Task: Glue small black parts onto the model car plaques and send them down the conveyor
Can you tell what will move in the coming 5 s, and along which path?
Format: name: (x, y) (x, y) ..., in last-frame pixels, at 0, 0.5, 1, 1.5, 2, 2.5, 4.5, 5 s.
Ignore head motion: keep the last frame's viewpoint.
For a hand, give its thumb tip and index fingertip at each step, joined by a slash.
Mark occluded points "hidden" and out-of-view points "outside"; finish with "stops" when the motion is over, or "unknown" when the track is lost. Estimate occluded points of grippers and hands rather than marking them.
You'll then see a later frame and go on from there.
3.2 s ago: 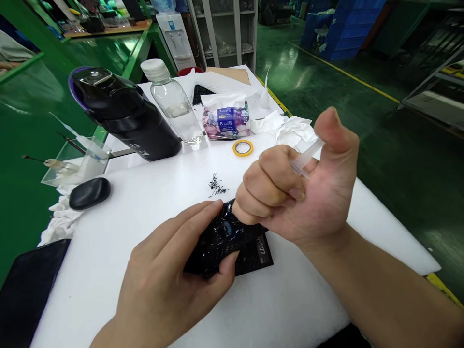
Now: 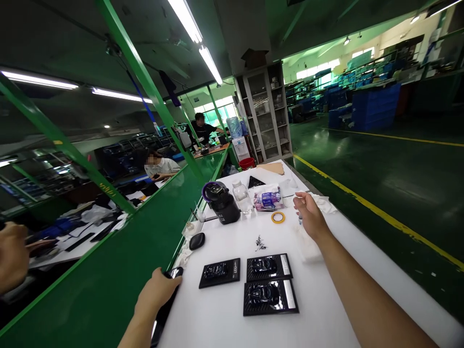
small black part: hidden hidden hidden (258, 242) (246, 232) (249, 246) hidden hidden

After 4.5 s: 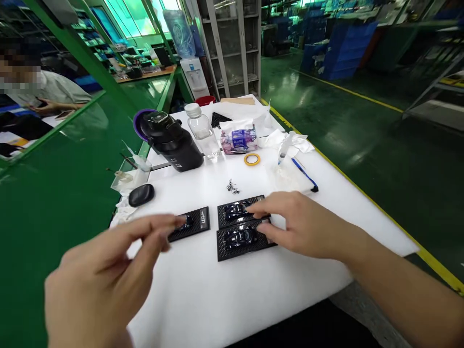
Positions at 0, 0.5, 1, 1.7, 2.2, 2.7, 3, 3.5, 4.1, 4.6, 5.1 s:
black model car plaque: (245, 239) (248, 235) (248, 239) (188, 286) (189, 285) (188, 285) (186, 284) (186, 284) stops
small black part: hidden hidden (155, 324) (150, 332) (182, 297) (181, 292) hidden hidden hidden hidden hidden
right hand: (261, 228)/(246, 217) (265, 257)/(255, 223) (261, 266)/(251, 227) (201, 334)/(192, 296) (205, 328)/(193, 298) (203, 323)/(186, 296) (202, 324)/(187, 295) (202, 320)/(187, 294) (208, 316)/(189, 293) (205, 322)/(189, 296) (208, 319)/(190, 295)

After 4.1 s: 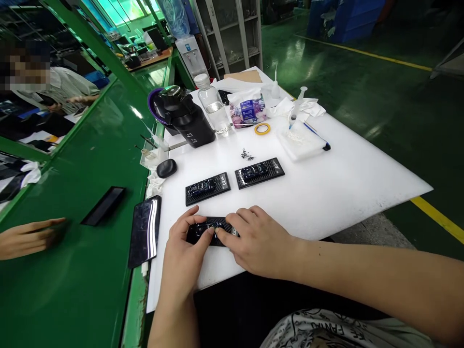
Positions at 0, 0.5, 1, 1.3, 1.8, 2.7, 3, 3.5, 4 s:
left hand: (211, 226)/(204, 220) (211, 226)/(193, 230) (210, 222)/(201, 212) (211, 224)/(200, 212) (214, 223)/(194, 202) (212, 225)/(194, 204) (213, 225)/(191, 201) (212, 225)/(198, 203) (207, 224)/(204, 206)

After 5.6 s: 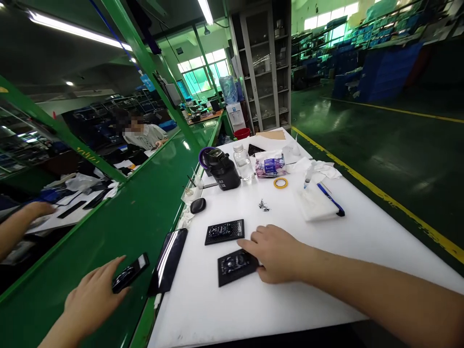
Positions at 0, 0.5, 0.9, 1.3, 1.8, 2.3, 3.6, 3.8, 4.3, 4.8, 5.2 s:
glue syringe: (309, 174) (310, 173) (300, 173) (323, 168) (325, 178) (322, 180) (308, 176) (314, 170) (309, 173) (305, 176) (305, 176)
black model car plaque: (239, 265) (229, 256) stops
black model car plaque: (130, 273) (185, 251) (243, 227) (305, 201) (286, 193) (289, 196) (286, 208) (283, 216) (277, 222) (269, 224) (269, 224)
right hand: (261, 270)/(242, 245) (306, 171)/(312, 156) (300, 167)/(299, 166) (342, 145)/(322, 170) (334, 153)/(327, 189) (331, 152)/(325, 190) (311, 162)/(310, 177) (317, 154)/(316, 166) (288, 190)/(288, 186) (272, 206)/(272, 209) (266, 204)/(268, 208)

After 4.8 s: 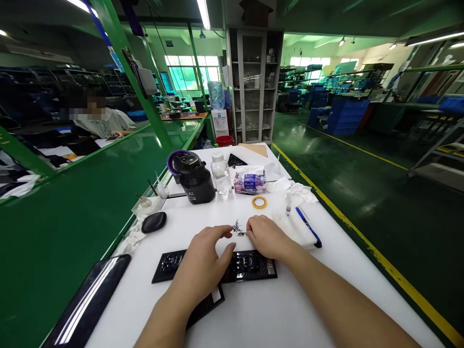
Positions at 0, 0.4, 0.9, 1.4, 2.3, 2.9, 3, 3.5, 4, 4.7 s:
black model car plaque: (205, 304) (205, 304) (205, 304) (205, 304) (205, 304) (205, 304) (205, 304) (205, 304) (190, 308) (161, 347)
small black part: (246, 232) (242, 236) (245, 233) (243, 236) (245, 239) (247, 242) (247, 239) (247, 241) (203, 288) outside
left hand: (233, 242)/(234, 229) (244, 236)/(243, 233) (231, 232)/(231, 234) (240, 240)/(240, 236) (243, 240)/(240, 248) (244, 242)/(242, 251) (242, 241)/(241, 245) (241, 242)/(244, 247) unknown
right hand: (249, 231)/(249, 235) (244, 234)/(246, 239) (250, 236)/(249, 238) (248, 238)/(245, 239) (249, 242)/(250, 248) (248, 244)/(250, 249) (248, 240)/(251, 245) (249, 242)/(252, 248) (224, 302)/(213, 289) outside/(162, 316)

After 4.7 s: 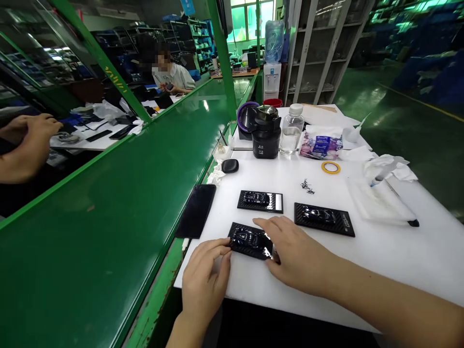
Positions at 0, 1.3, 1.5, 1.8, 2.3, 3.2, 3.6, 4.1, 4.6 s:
black model car plaque: (253, 242) (234, 238) (236, 239) stops
left hand: (224, 253)/(231, 251) (230, 237)/(224, 229) (230, 235)/(223, 224) (230, 235)/(221, 222) (224, 231)/(218, 220) (231, 245)/(234, 239) (233, 234)/(227, 225) (231, 235)/(222, 225) (230, 235)/(220, 225)
right hand: (274, 255)/(252, 224) (251, 261)/(237, 239) (253, 260)/(238, 240) (259, 260)/(243, 242) stops

